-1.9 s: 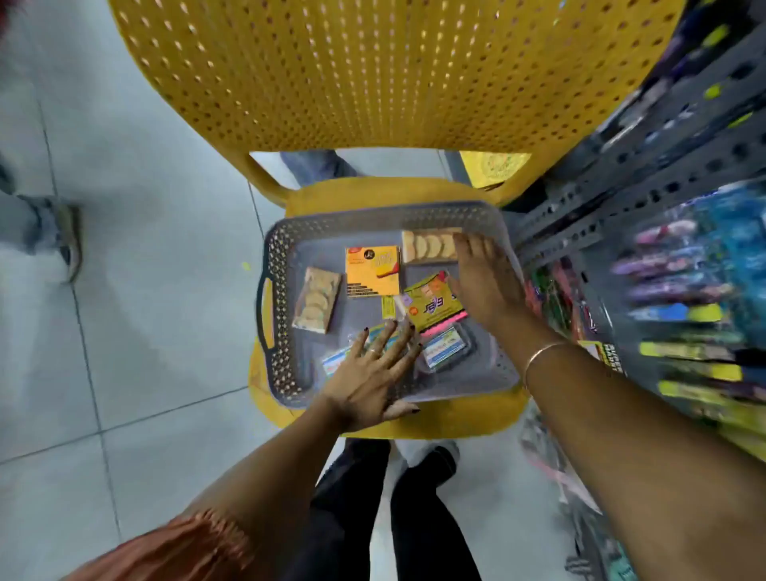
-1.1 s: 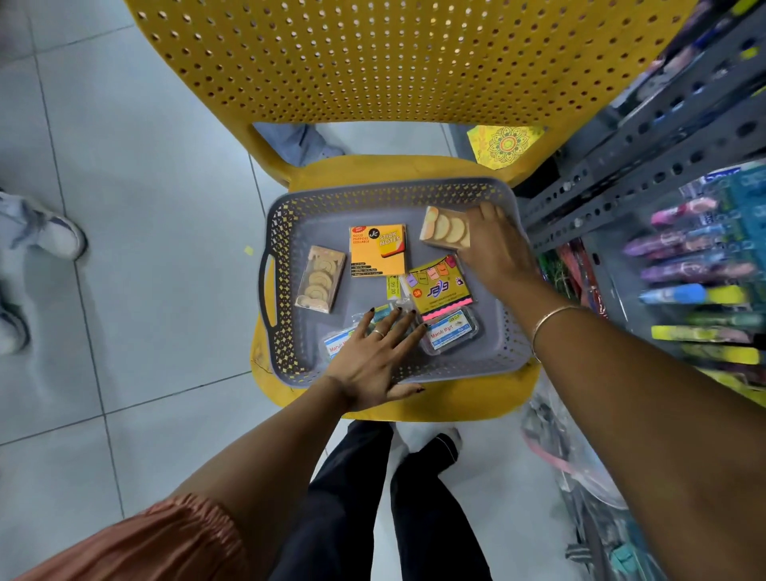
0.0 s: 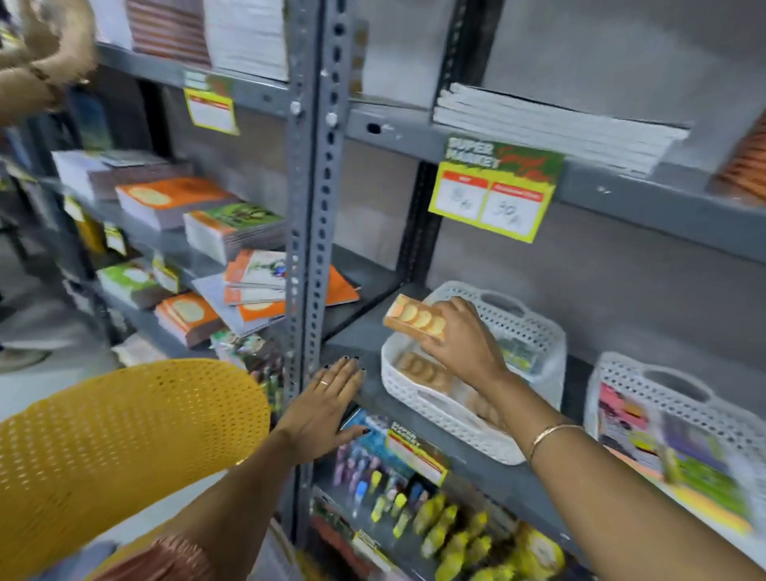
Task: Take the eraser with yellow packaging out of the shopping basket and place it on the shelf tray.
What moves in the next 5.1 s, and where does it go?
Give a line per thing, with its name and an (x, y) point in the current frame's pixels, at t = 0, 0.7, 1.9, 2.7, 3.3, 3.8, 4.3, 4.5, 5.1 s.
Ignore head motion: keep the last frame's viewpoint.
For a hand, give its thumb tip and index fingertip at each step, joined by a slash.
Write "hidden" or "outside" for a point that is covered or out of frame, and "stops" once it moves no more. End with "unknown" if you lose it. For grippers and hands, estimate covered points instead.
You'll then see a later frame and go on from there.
brown biscuit-pattern eraser pack: (416, 319) (426, 360) stops
yellow eraser pack with pink edge: outside outside outside outside outside (239, 502) (391, 349) (509, 355) (639, 478)
left hand: (371, 413)/(350, 384) (388, 413)/(376, 364) (245, 579)/(218, 537) outside outside outside (369, 477)/(336, 428) (480, 496)/(462, 417) (576, 555)/(545, 488)
right hand: (427, 341)/(437, 314) (433, 378)/(441, 355) (265, 461)/(267, 437) outside outside/(215, 579) (249, 522)/(241, 470) (391, 382)/(404, 339) (508, 390)/(525, 343) (649, 514)/(660, 456)

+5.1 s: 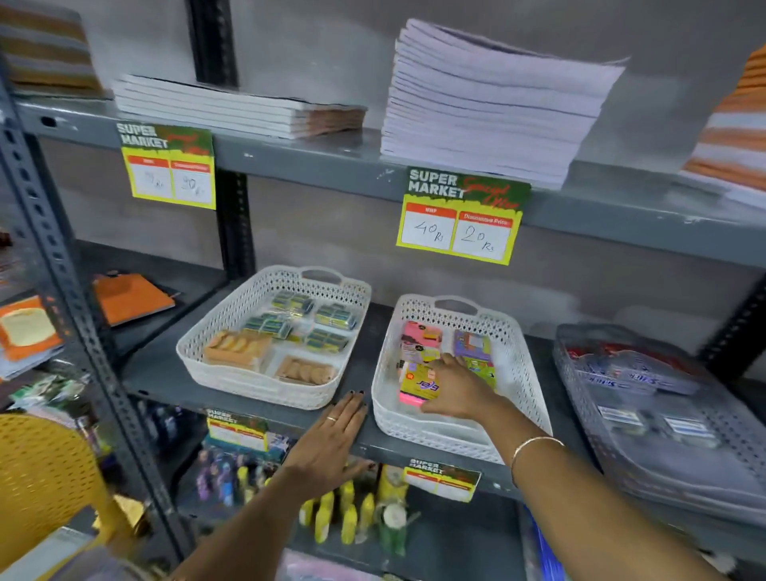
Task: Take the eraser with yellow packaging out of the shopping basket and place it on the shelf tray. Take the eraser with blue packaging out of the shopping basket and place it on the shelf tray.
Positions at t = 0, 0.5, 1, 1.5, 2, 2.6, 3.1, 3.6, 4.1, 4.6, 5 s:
yellow eraser pack with pink edge: (421, 383) (408, 393) (407, 397) (408, 398) hidden hidden hidden hidden hidden hidden (421, 402)
clear eraser case with blue label: outside outside outside outside outside outside outside outside outside (163, 367) (466, 331)
left hand: (374, 458)/(356, 418) (368, 449)/(360, 420) (368, 448)/(358, 418) (368, 450)/(358, 423) (298, 494)/(282, 441) outside outside outside outside (129, 470)/(97, 439) (436, 414)/(390, 369)
right hand: (419, 407)/(430, 361) (408, 415)/(412, 381) (410, 417)/(411, 381) (409, 415)/(411, 383) (293, 338)/(305, 316) outside/(51, 553) outside outside outside/(73, 568) (172, 382)/(171, 347) (464, 350)/(463, 325)

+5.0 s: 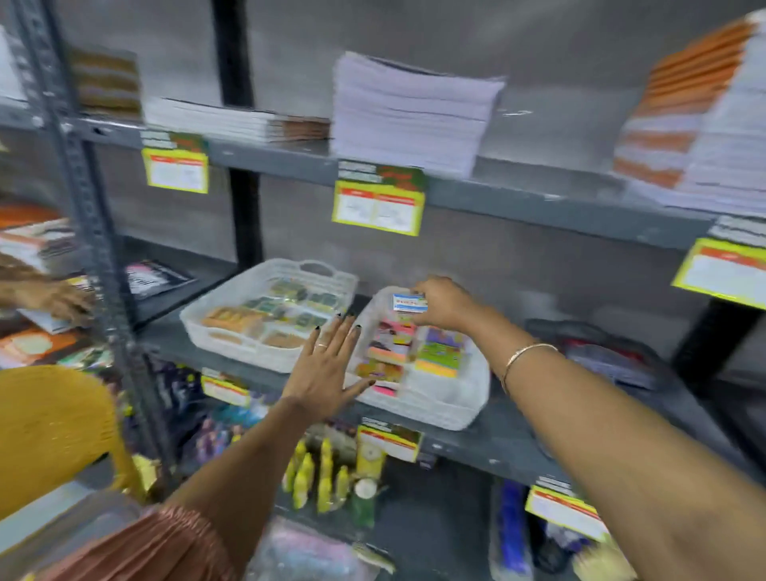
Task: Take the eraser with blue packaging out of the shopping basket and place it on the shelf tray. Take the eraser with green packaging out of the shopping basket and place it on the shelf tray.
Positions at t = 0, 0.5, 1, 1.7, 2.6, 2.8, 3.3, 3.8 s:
clear eraser case with blue label: (410, 303) (577, 376) (579, 435) (588, 435) hidden hidden hidden hidden
left hand: (375, 368)/(350, 336) (547, 465)/(533, 397) (531, 472)/(523, 424) (534, 474)/(528, 422) (217, 361)/(193, 335) (115, 418)/(94, 396) outside outside
right hand: (410, 321)/(415, 302) (578, 394)/(580, 369) (586, 451)/(580, 426) (562, 412)/(569, 385) (249, 307)/(262, 276) (131, 350)/(148, 315) (46, 564)/(43, 534) outside

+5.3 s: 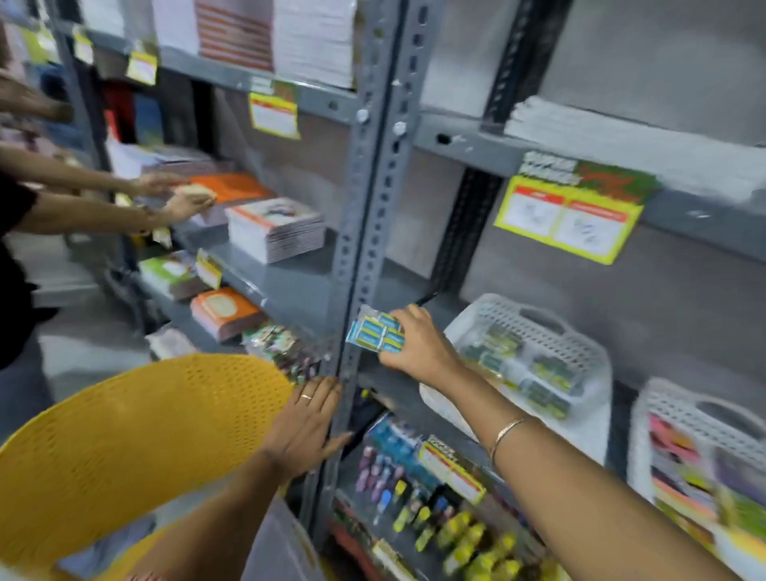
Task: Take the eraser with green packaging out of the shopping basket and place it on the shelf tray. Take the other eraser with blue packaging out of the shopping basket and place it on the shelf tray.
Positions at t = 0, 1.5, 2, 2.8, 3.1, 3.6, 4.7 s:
green-blue eraser pack: (377, 332) (534, 394) hidden hidden hidden hidden hidden
clear eraser case with blue label: outside outside outside outside outside outside (467, 386)
left hand: (356, 430)/(338, 389) (421, 419)/(413, 363) (396, 434)/(387, 384) outside outside outside (410, 496)/(378, 444)
right hand: (386, 358)/(393, 328) (532, 415)/(544, 381) (443, 320)/(450, 307) outside outside outside (470, 405)/(474, 376)

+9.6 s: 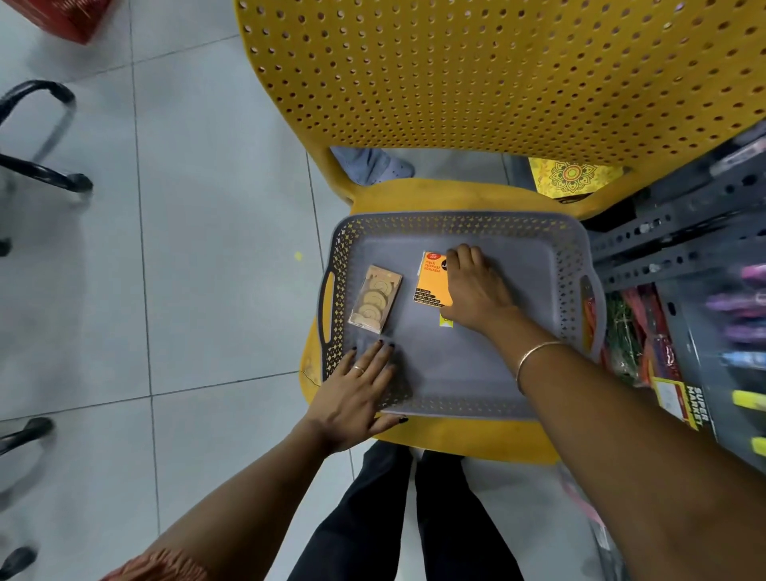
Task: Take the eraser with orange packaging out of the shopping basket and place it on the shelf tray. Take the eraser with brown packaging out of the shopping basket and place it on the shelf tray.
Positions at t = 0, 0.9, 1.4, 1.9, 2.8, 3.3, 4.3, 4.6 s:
left hand: (405, 407)/(387, 361) (761, 448)/(683, 262) unknown

